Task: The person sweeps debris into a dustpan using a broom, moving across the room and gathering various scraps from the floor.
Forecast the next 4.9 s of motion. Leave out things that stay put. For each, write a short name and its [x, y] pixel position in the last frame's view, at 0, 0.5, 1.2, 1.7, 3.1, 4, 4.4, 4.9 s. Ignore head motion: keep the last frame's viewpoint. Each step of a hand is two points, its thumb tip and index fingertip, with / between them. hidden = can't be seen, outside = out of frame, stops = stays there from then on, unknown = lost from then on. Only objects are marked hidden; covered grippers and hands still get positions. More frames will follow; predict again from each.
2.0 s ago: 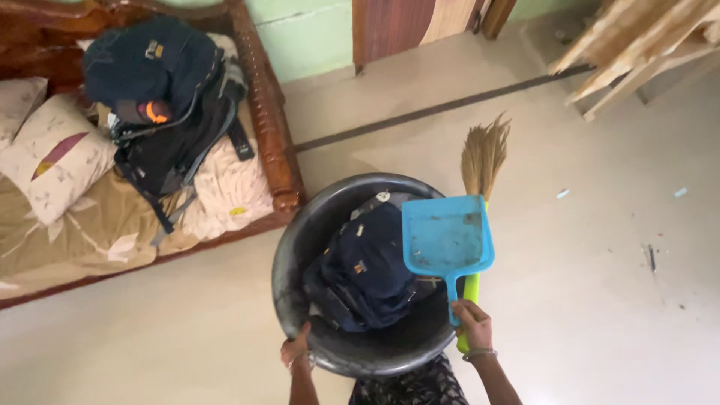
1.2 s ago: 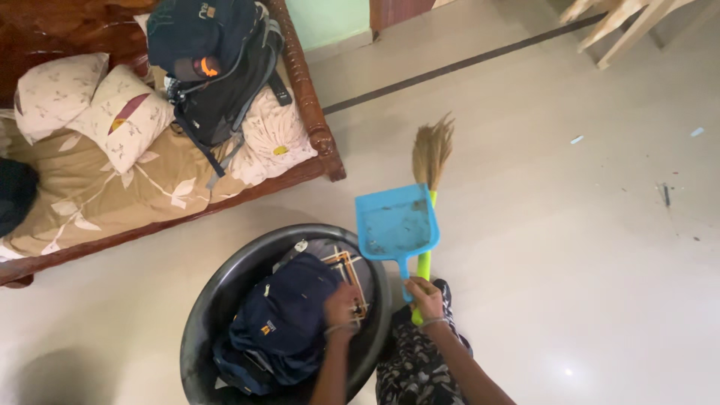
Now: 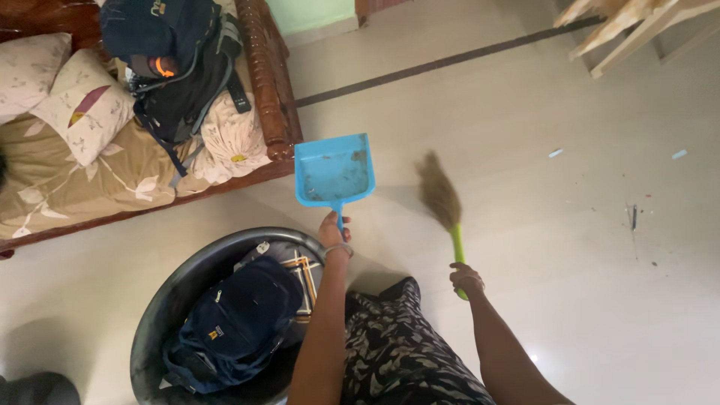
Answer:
blue plastic dustpan: [334, 174] [318, 136] [286, 89] [297, 82] [309, 76] [333, 67] [356, 72] [356, 87]
grass broom with lime green handle: [454, 225] [390, 169] [398, 145] [342, 131] [341, 104] [406, 60] [431, 83] [359, 133]
left hand: [333, 212]/[338, 209] [317, 179]/[322, 171] [286, 129]/[292, 125] [296, 122]/[298, 118] [312, 108]/[315, 105] [330, 101]/[334, 98] [349, 106]/[353, 103] [350, 124]/[354, 120]
right hand: [449, 276]/[444, 263] [418, 252]/[412, 238] [399, 202]/[398, 189] [405, 172]/[390, 166] [344, 133]/[341, 120] [395, 112]/[398, 102] [392, 143]/[402, 134] [359, 171]/[358, 158]

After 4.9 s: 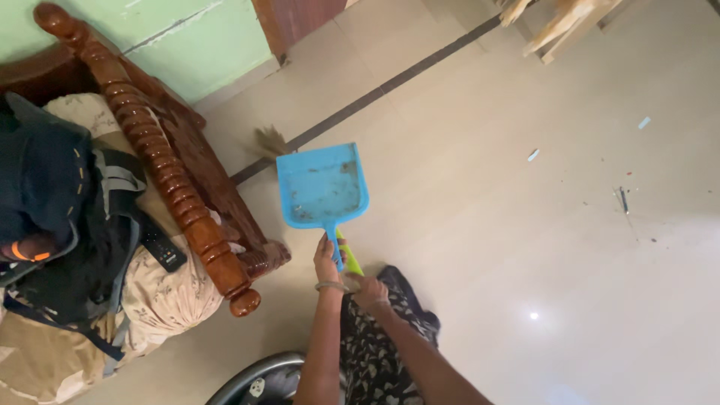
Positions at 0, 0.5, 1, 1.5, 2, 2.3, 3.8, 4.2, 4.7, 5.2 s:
blue plastic dustpan: [322, 189] [333, 213] [381, 233] [399, 256] [382, 241] [364, 220] [316, 102] [318, 71] [340, 14] outside
grass broom with lime green handle: [341, 239] [418, 200] [463, 244] [418, 310] [511, 258] [433, 226] [360, 112] [384, 47] [385, 9] outside
left hand: [330, 241]/[331, 230] [337, 263]/[339, 253] [382, 287]/[383, 274] [397, 308]/[400, 299] [382, 295]/[383, 282] [365, 274]/[365, 262] [322, 148]/[324, 142] [325, 115]/[325, 111] [338, 60]/[341, 60] [346, 27]/[349, 28]
right hand: [358, 291]/[349, 272] [420, 279]/[416, 257] [450, 357]/[454, 335] outside/[445, 386] [476, 356]/[483, 334] [434, 337]/[433, 320] [375, 159]/[367, 143] [393, 121]/[389, 107] [387, 96]/[386, 80] [396, 66]/[403, 56]

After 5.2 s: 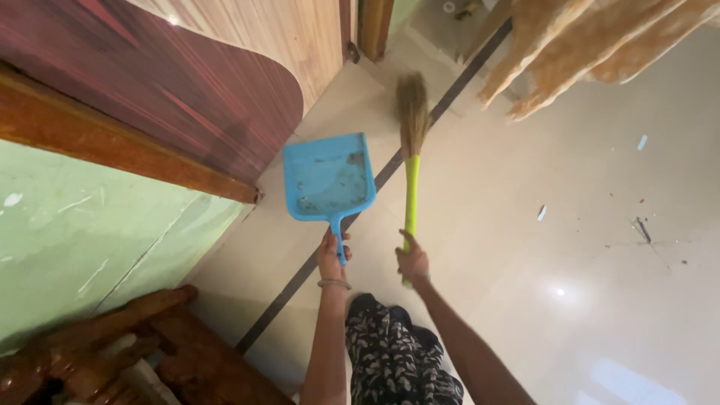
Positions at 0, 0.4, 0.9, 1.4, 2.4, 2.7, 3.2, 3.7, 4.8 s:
blue plastic dustpan: [328, 180] [333, 174] [358, 175] [385, 181] [416, 219] [407, 230] [461, 245] [473, 227] [424, 133]
grass broom with lime green handle: [413, 159] [407, 105] [487, 165] [461, 195] [421, 278] [508, 284] [548, 311] [561, 329] [489, 188]
left hand: [333, 233]/[335, 223] [333, 228]/[337, 219] [355, 228]/[358, 217] [375, 233]/[380, 229] [405, 276]/[407, 263] [396, 287]/[398, 274] [441, 304]/[443, 289] [446, 282]/[450, 269] [395, 184]/[403, 177]
right hand: [397, 249]/[400, 229] [405, 189]/[406, 168] [443, 239]/[452, 223] [456, 279]/[457, 259] [445, 371]/[436, 352] [507, 362]/[496, 342] outside/[528, 398] outside/[543, 393] [497, 294]/[485, 270]

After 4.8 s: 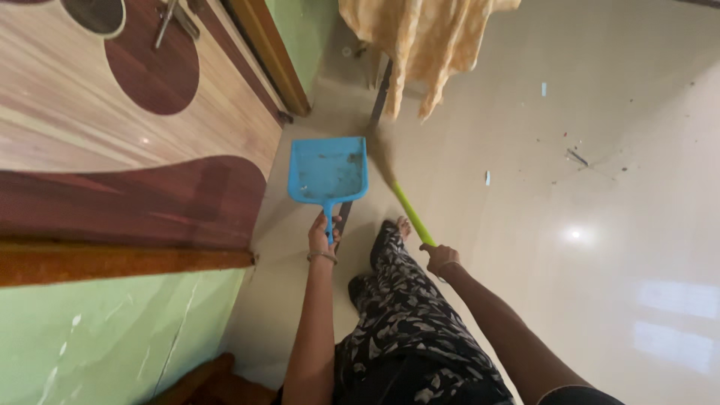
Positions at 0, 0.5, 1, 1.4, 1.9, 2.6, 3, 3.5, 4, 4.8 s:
blue plastic dustpan: [328, 172] [357, 110] [457, 87] [508, 72] [519, 39] [525, 27] [533, 36] [550, 66] [545, 60] [576, 86]
grass broom with lime green handle: [396, 188] [389, 149] [501, 107] [477, 112] [516, 105] [462, 89] [497, 73] [495, 171] [507, 99] [541, 197]
left hand: [323, 214]/[329, 207] [339, 144]/[345, 141] [417, 106]/[425, 109] [465, 85]/[472, 91] [473, 46]/[481, 53] [477, 34]/[484, 40] [487, 42]/[494, 49] [506, 67]/[512, 75] [507, 58]/[508, 66] [537, 79]/[535, 88]
right hand: [433, 261]/[420, 247] [403, 179]/[396, 171] [499, 154]/[492, 148] [485, 178]/[479, 165] [472, 155]/[477, 149] [412, 96]/[422, 100] [454, 98]/[473, 95] [449, 152]/[443, 165] [454, 117]/[465, 127] [485, 174]/[478, 187]

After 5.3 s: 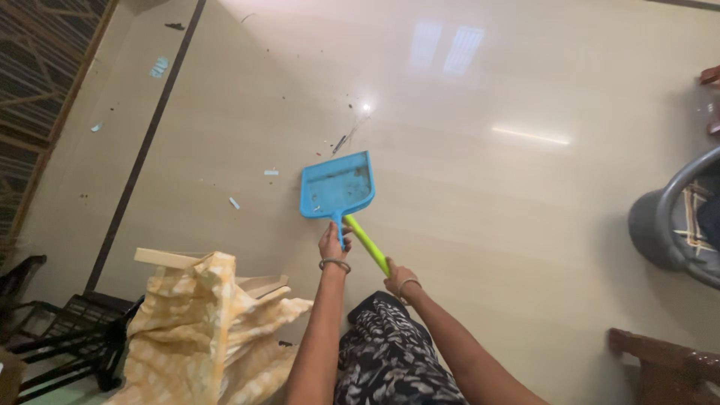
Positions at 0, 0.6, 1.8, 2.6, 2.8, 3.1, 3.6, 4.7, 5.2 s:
blue plastic dustpan: [336, 187] [348, 174] [335, 99] [347, 78] [348, 70] [360, 66] [364, 66] [358, 17] [341, 12]
grass broom with lime green handle: [350, 220] [443, 193] [412, 143] [395, 131] [385, 116] [435, 83] [465, 96] [473, 49] [366, 52]
left hand: [332, 220]/[338, 218] [345, 206]/[352, 203] [329, 129]/[336, 132] [344, 107]/[350, 108] [348, 99]/[353, 102] [359, 96]/[363, 98] [367, 95]/[370, 97] [362, 48]/[365, 47] [348, 39]/[350, 40]
right hand: [387, 281]/[391, 261] [450, 268]/[460, 263] [439, 221]/[450, 204] [436, 175]/[439, 170] [444, 165]/[441, 150] [470, 152]/[476, 137] [464, 136]/[472, 137] [465, 83]/[467, 92] [415, 93]/[415, 82]

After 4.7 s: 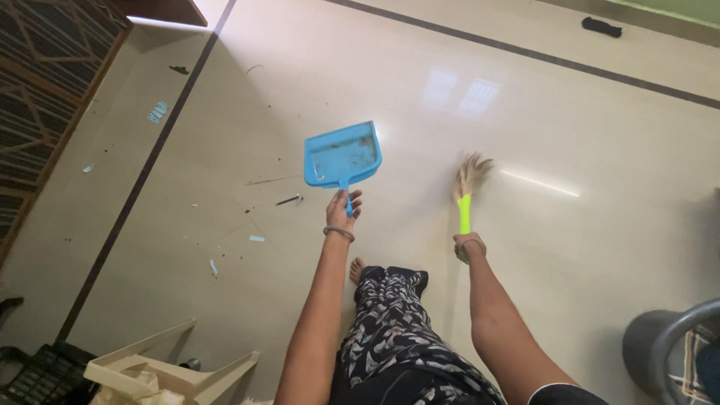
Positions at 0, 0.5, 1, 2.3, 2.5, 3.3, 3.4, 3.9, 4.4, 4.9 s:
blue plastic dustpan: [342, 156] [325, 147] [319, 116] [351, 48] [350, 39] outside outside outside outside outside
grass broom with lime green handle: [465, 198] [352, 177] [427, 136] [416, 65] [464, 51] [363, 46] [360, 35] outside outside outside
left hand: [343, 190]/[347, 185] [330, 178]/[333, 175] [323, 147]/[327, 145] [358, 80]/[361, 78] [357, 71]/[360, 70] [341, 25]/[346, 25] [340, 18]/[344, 19] outside/[334, 0] outside outside
right hand: [451, 234]/[453, 242] [398, 233]/[401, 215] [440, 208]/[451, 204] [461, 124]/[464, 103] [481, 112]/[489, 102] [416, 75]/[410, 66] [414, 66]/[406, 54] [453, 22]/[462, 19] [423, 13]/[424, 15] outside

